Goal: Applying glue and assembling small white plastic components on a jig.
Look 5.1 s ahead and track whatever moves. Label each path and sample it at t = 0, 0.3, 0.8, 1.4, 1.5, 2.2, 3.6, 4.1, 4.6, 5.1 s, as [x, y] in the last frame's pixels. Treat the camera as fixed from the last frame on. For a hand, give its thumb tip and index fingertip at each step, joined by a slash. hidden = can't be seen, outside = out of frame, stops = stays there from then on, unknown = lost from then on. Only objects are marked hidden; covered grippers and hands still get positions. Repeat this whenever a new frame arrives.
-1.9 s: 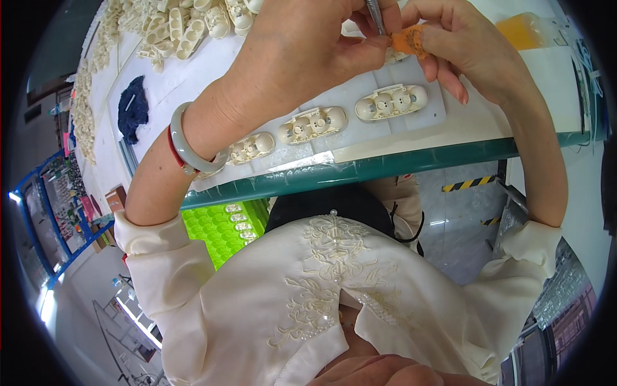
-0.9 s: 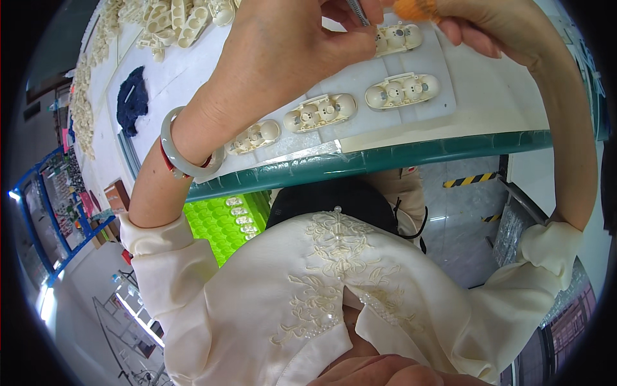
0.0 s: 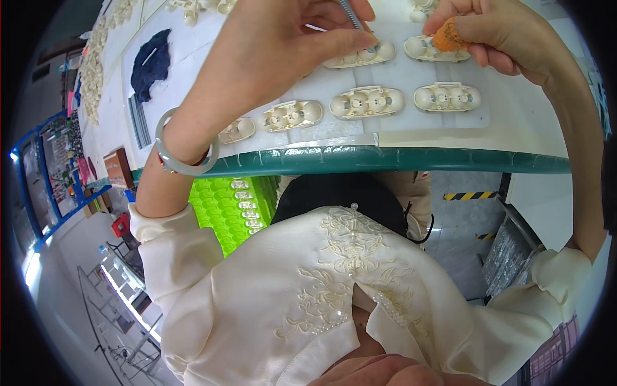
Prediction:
thin metallic rod of stacked magnets: [351, 14] [359, 13] [353, 18] [305, 27] [313, 23] [219, 33] [262, 42] [243, 45] [250, 45] [244, 53]
left hand: [383, 50]/[387, 17] [372, 33]/[361, 17] [362, 37]/[359, 22] [354, 52]/[350, 36] [351, 49]/[344, 35] [257, 53]/[259, 39] [290, 60]/[282, 51] [253, 53]/[251, 44] [268, 59]/[262, 53] [263, 68]/[255, 56]
right hand: [441, 36]/[434, 38] [450, 42]/[441, 40] [384, 41]/[384, 51] [376, 37]/[380, 43] [373, 37]/[376, 43] [348, 39]/[360, 44] [304, 50]/[312, 60] [304, 47]/[314, 54] [304, 44]/[314, 51] [292, 46]/[295, 57]

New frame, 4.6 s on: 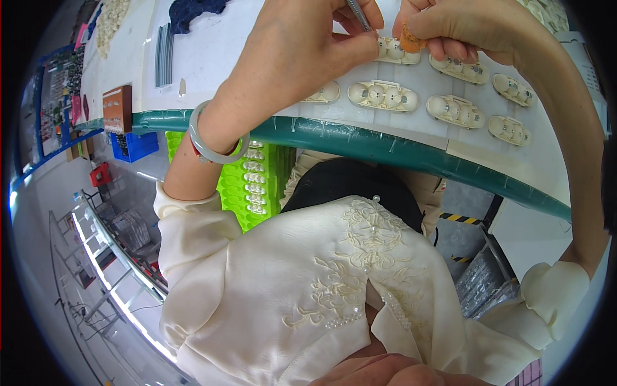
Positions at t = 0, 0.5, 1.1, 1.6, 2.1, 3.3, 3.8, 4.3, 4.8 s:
thin metallic rod of stacked magnets: [359, 14] [345, 19] [309, 18] [274, 21] [295, 12] [259, 30] [260, 33] [236, 26] [226, 33]
left hand: [373, 35]/[367, 26] [360, 42]/[356, 26] [343, 16]/[334, 1] [309, 48]/[306, 25] [311, 45]/[306, 34] [283, 54]/[283, 47] [287, 53]/[280, 45] [269, 47]/[266, 39] [262, 47]/[255, 34]
right hand: [404, 36]/[409, 46] [387, 32]/[382, 43] [376, 36]/[378, 45] [399, 31]/[385, 34] [377, 23]/[372, 28] [314, 32]/[312, 33] [305, 32]/[310, 42] [301, 32]/[306, 38] [298, 30]/[307, 37]

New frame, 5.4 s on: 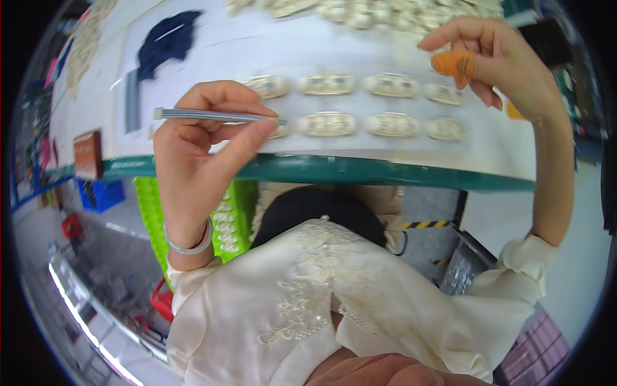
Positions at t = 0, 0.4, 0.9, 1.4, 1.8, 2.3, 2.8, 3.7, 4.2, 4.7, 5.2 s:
thin metallic rod of stacked magnets: [217, 116] [440, 92] [426, 69] [422, 73] [441, 87] [448, 93] [442, 88] [431, 77] [384, 86] stops
left hand: [269, 125]/[257, 97] [452, 129]/[450, 115] [444, 109]/[440, 92] [438, 115]/[436, 97] [450, 126]/[448, 110] [445, 126]/[450, 114] [454, 107]/[453, 93] [438, 108]/[442, 94] [393, 121]/[394, 104] [393, 120]/[394, 109] [386, 116]/[392, 106]
right hand: [442, 67]/[431, 55] [456, 155]/[457, 120] [448, 137]/[449, 115] [449, 138]/[447, 118] [453, 142]/[458, 116] [462, 134]/[451, 128] [461, 122]/[454, 121] [442, 122]/[438, 127] [452, 121]/[438, 118] [454, 117]/[439, 111] [413, 122]/[412, 127]

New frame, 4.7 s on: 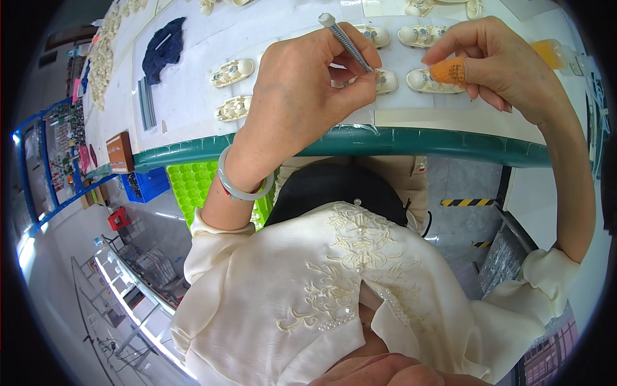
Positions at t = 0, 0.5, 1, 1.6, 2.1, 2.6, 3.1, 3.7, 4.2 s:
thin metallic rod of stacked magnets: [349, 44] [346, 47] [305, 46] [328, 49] [330, 60] [251, 62] [274, 58] [280, 59] [290, 70]
left hand: [368, 78]/[366, 66] [358, 75]/[362, 62] [338, 71]/[333, 45] [352, 80]/[347, 63] [350, 83]/[345, 67] [283, 81]/[276, 60] [298, 88]/[293, 72] [300, 87]/[294, 69] [300, 91]/[297, 83]
right hand: [454, 67]/[435, 63] [387, 75]/[393, 83] [380, 70]/[400, 73] [373, 73]/[375, 75] [371, 71]/[372, 75] [387, 66]/[376, 66] [387, 73]/[384, 68] [348, 75]/[326, 65] [328, 77]/[322, 80]

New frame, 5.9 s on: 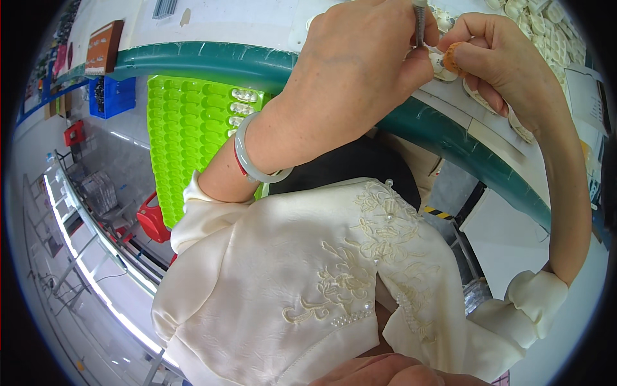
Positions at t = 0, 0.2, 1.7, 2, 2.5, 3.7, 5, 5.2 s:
thin metallic rod of stacked magnets: [420, 23] [415, 22] outside [412, 13] hidden outside outside hidden
left hand: [421, 54]/[415, 33] [431, 53]/[423, 33] [391, 11]/outside [422, 48]/[418, 32] outside [349, 15]/[340, 2] outside outside
right hand: [451, 53]/[450, 58] [457, 54]/[446, 52] [442, 47]/[425, 44] [443, 52]/[427, 50] [424, 45]/[421, 55] [368, 28]/[370, 42] [349, 20]/[341, 22] [355, 30]/[351, 30]

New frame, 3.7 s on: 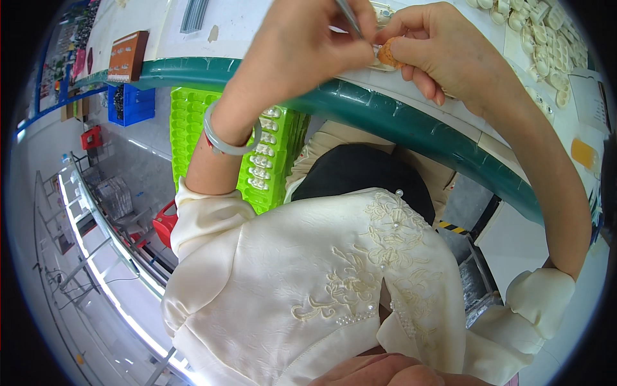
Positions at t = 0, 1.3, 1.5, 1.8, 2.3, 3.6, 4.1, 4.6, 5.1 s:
thin metallic rod of stacked magnets: [348, 16] outside hidden hidden hidden hidden hidden hidden hidden
squeeze bottle of amber glue: [585, 154] [585, 154] [585, 154] [585, 154] [585, 154] [589, 204] [577, 140] [463, 69] [443, 51]
left hand: [370, 39]/[362, 27] outside outside outside outside outside outside unknown
right hand: [387, 51]/[389, 64] [369, 43]/[361, 43] [375, 52]/[371, 52] [374, 54]/[371, 54] [395, 56]/[391, 53] [588, 211]/[597, 177] [604, 181]/[581, 114] [437, 76]/[484, 51] [411, 53]/[459, 38]

